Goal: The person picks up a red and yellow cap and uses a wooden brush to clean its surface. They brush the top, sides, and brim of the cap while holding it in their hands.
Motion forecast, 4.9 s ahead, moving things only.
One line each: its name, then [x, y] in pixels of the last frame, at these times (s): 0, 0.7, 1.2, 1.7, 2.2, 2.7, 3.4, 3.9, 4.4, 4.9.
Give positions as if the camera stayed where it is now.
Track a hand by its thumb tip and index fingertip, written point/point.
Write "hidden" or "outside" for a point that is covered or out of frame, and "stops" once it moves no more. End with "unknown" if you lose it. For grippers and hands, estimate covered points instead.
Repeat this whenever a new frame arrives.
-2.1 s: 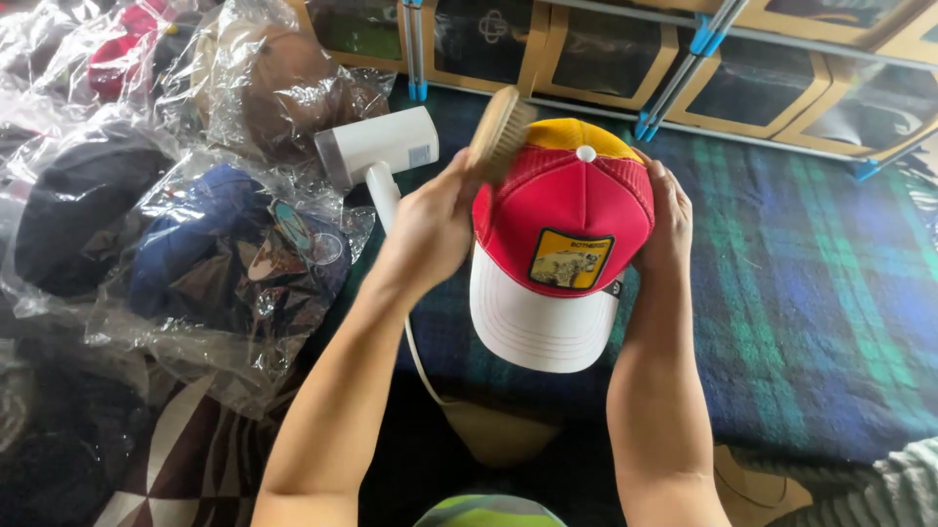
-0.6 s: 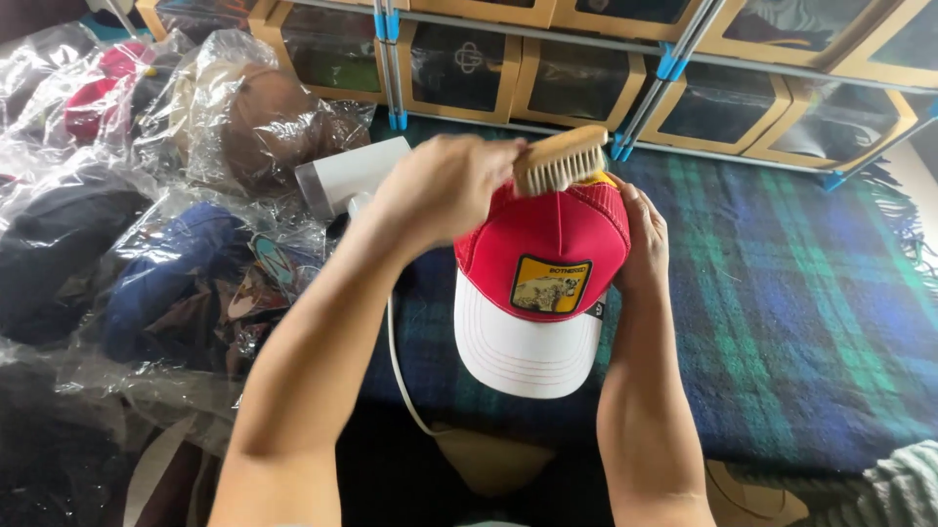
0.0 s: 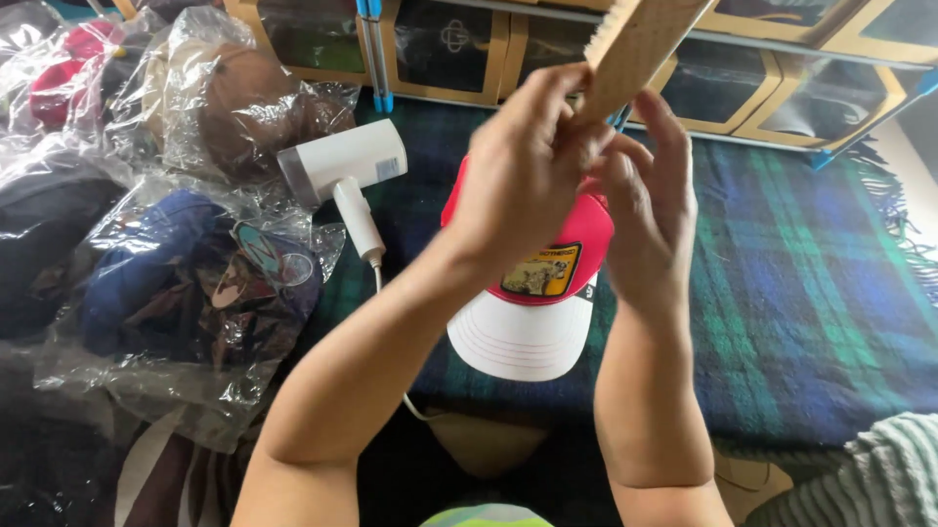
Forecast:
wooden brush: [633, 51] [536, 112] [600, 141] [631, 217] [654, 229] [633, 285] [632, 207] [654, 209] [637, 240] [584, 216]
red and yellow cap with white brim: [528, 261] [541, 243] [533, 248] [527, 255] [523, 258] [517, 256] [518, 259] [525, 261] [522, 254] [530, 265]
left hand: [586, 126]/[575, 77] [530, 223]/[526, 177] [540, 175]/[531, 131] [514, 142]/[533, 127] [514, 133]/[530, 122] [504, 149]/[531, 137] [501, 139]/[527, 129] [500, 139]/[525, 132] [505, 132]/[528, 130] [508, 143]/[535, 130]
right hand: [620, 158]/[633, 109] [587, 138]/[575, 119] [633, 165]/[622, 189] [644, 254]/[634, 229] [656, 291]/[677, 254] [644, 329]/[662, 313] [637, 272]/[645, 248] [653, 265]/[664, 244] [639, 303]/[651, 268] [619, 277]/[625, 238]

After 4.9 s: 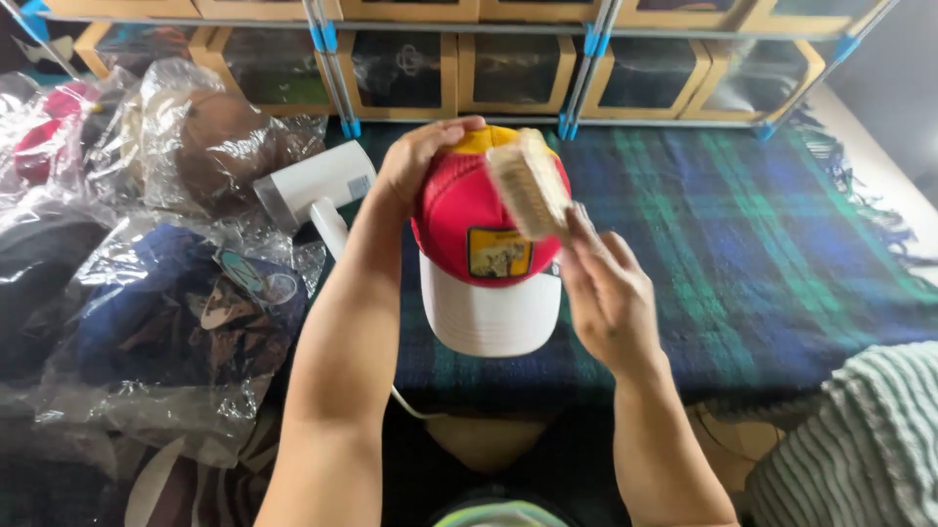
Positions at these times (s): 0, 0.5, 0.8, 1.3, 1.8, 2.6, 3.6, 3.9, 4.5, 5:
wooden brush: [532, 187] [587, 201] [596, 225] [610, 191] [571, 154] [537, 117] [552, 158] [596, 162] [589, 165] [549, 227]
right hand: [572, 239]/[571, 202] [585, 267]/[600, 228] [589, 293]/[606, 257] [599, 250]/[612, 217] [600, 213]/[602, 176] [583, 149]/[564, 145] [605, 203]/[598, 181] [610, 223]/[599, 201] [605, 218]/[610, 188] [583, 267]/[588, 233]

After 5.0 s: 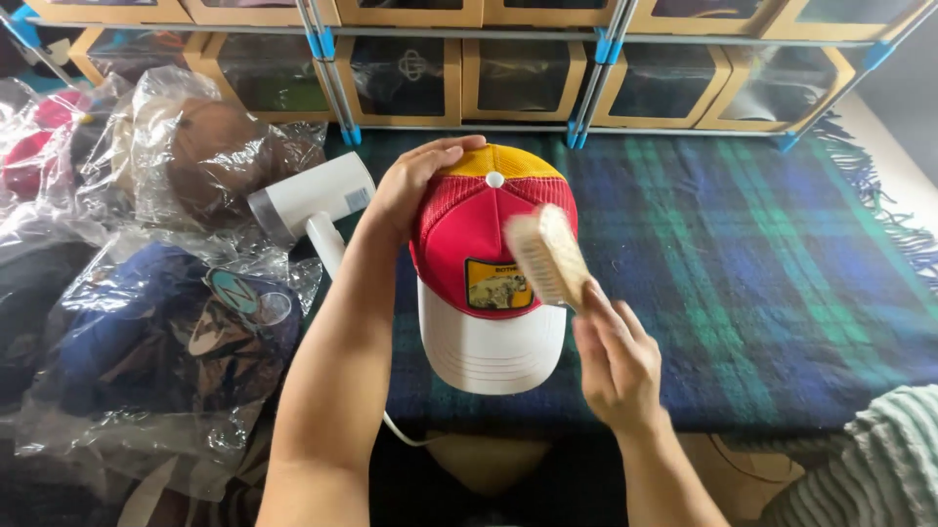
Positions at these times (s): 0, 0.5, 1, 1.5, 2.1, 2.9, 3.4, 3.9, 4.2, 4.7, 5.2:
wooden brush: [550, 258] [642, 109] [469, 4] [497, 118] [483, 123] [447, 146] [412, 193] [413, 177] [430, 134] [507, 145] [463, 115]
left hand: [456, 148]/[478, 134] [455, 132]/[467, 120] [460, 49]/[471, 65] [462, 110]/[456, 121] [446, 118]/[444, 138] [429, 171]/[408, 180] [400, 185]/[375, 204] [395, 183]/[390, 218] [391, 157]/[398, 167] [486, 110]/[480, 136] [419, 140]/[423, 147]
right hand: [586, 301]/[592, 266] [636, 194]/[644, 164] [522, 150]/[524, 120] [561, 167]/[559, 174] [561, 164]/[551, 166] [569, 170]/[558, 170] [553, 172]/[534, 157] [556, 175]/[536, 156] [555, 175]/[537, 157] [562, 173]/[548, 165] [560, 170]/[548, 161]

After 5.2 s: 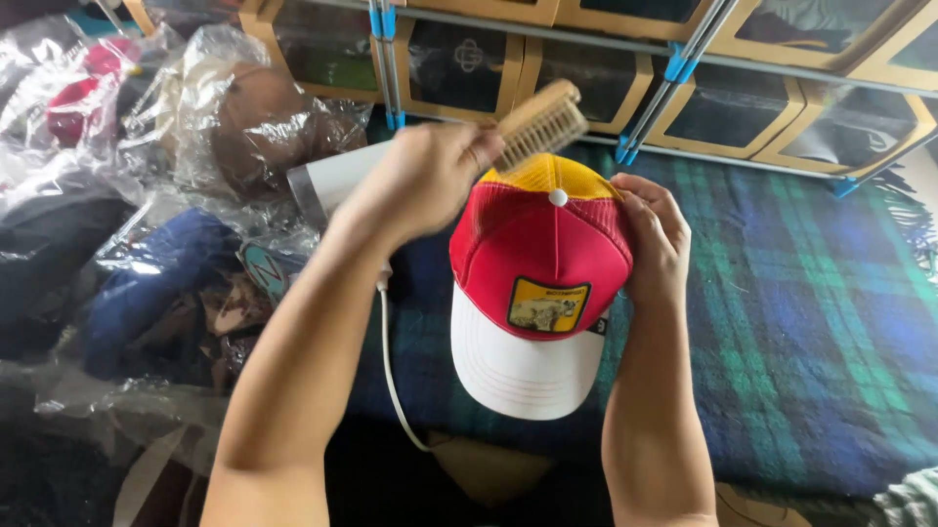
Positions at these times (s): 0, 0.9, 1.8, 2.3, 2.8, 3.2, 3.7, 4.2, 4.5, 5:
wooden brush: [536, 127] [430, 240] [432, 261] [444, 216] [438, 179] [513, 138] [436, 226] [499, 153] [424, 228] [560, 171]
left hand: [488, 147]/[486, 153] [422, 286]/[423, 256] [420, 284]/[432, 271] [420, 272]/[417, 224] [417, 205]/[419, 191] [465, 156]/[463, 178] [412, 262]/[420, 244] [459, 183]/[461, 190] [407, 254]/[411, 263] [499, 166]/[508, 150]

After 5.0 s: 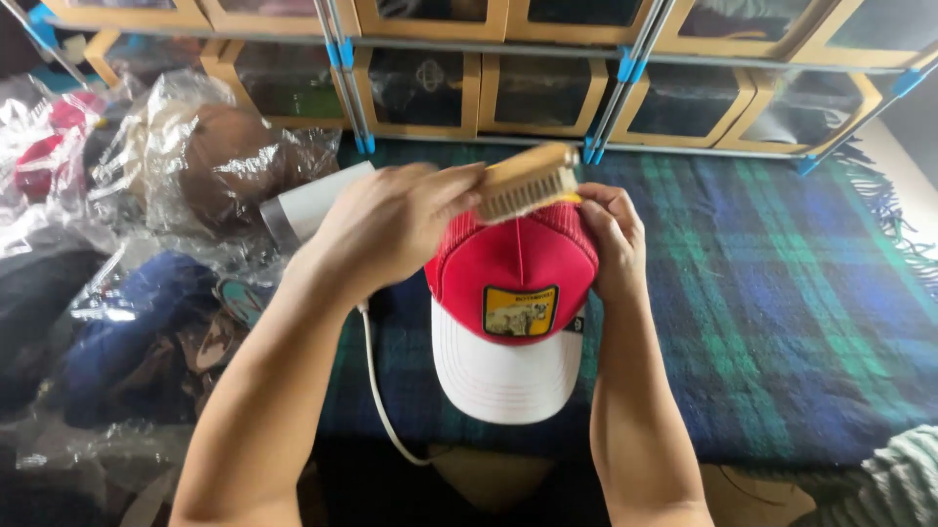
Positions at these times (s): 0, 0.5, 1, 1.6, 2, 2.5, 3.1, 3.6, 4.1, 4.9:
wooden brush: [525, 181] [465, 173] [395, 212] [529, 241] [470, 325] [440, 332] [493, 345] [622, 263] [482, 422] [461, 390]
red and yellow cap with white brim: [511, 293] [515, 290] [515, 287] [510, 293] [518, 283] [519, 288] [517, 287] [516, 283] [519, 282] [522, 277]
left hand: [465, 183]/[473, 166] [435, 184]/[426, 207] [378, 250]/[375, 240] [448, 206]/[460, 194] [491, 156]/[509, 156] [542, 180]/[559, 180] [536, 177]/[556, 178] [528, 173]/[545, 166] [389, 394]/[448, 362] [421, 389]/[466, 369]
right hand: [590, 204]/[579, 192] [600, 197]/[585, 200] [601, 199]/[600, 209] [589, 332]/[591, 282] [542, 351]/[539, 308] [506, 356]/[503, 339] [559, 380]/[556, 355] [649, 340]/[650, 320] [557, 447]/[544, 405] [527, 413]/[514, 379]

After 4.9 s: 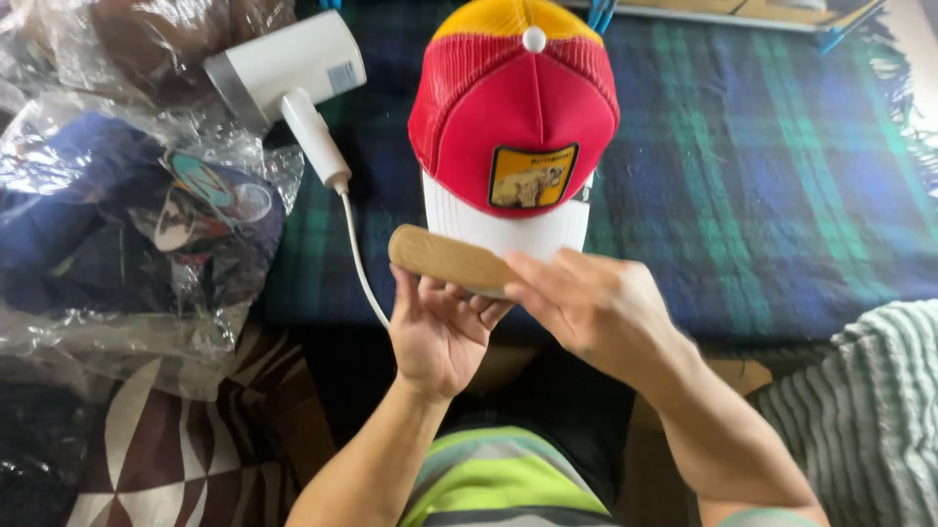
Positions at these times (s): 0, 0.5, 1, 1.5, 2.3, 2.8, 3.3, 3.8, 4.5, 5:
wooden brush: [451, 262] [520, 283] [547, 265] [603, 230] [615, 236] [432, 204] [588, 230] [656, 174] [599, 207] [611, 61]
left hand: [406, 270]/[453, 249] [451, 268]/[482, 251] [444, 268]/[487, 248] [443, 268]/[482, 248] [448, 269]/[457, 235] [388, 280]/[452, 229] [410, 266]/[461, 228] [450, 269]/[467, 243] [454, 263]/[478, 244] [468, 268]/[485, 244]
right hand: [522, 283]/[509, 249] [590, 297]/[591, 281] [599, 285]/[600, 270] [628, 273]/[627, 264] [645, 269]/[645, 260] [482, 240]/[512, 234] [638, 265]/[650, 241] [675, 220]/[686, 204] [634, 248]/[641, 227] [644, 135]/[645, 140]

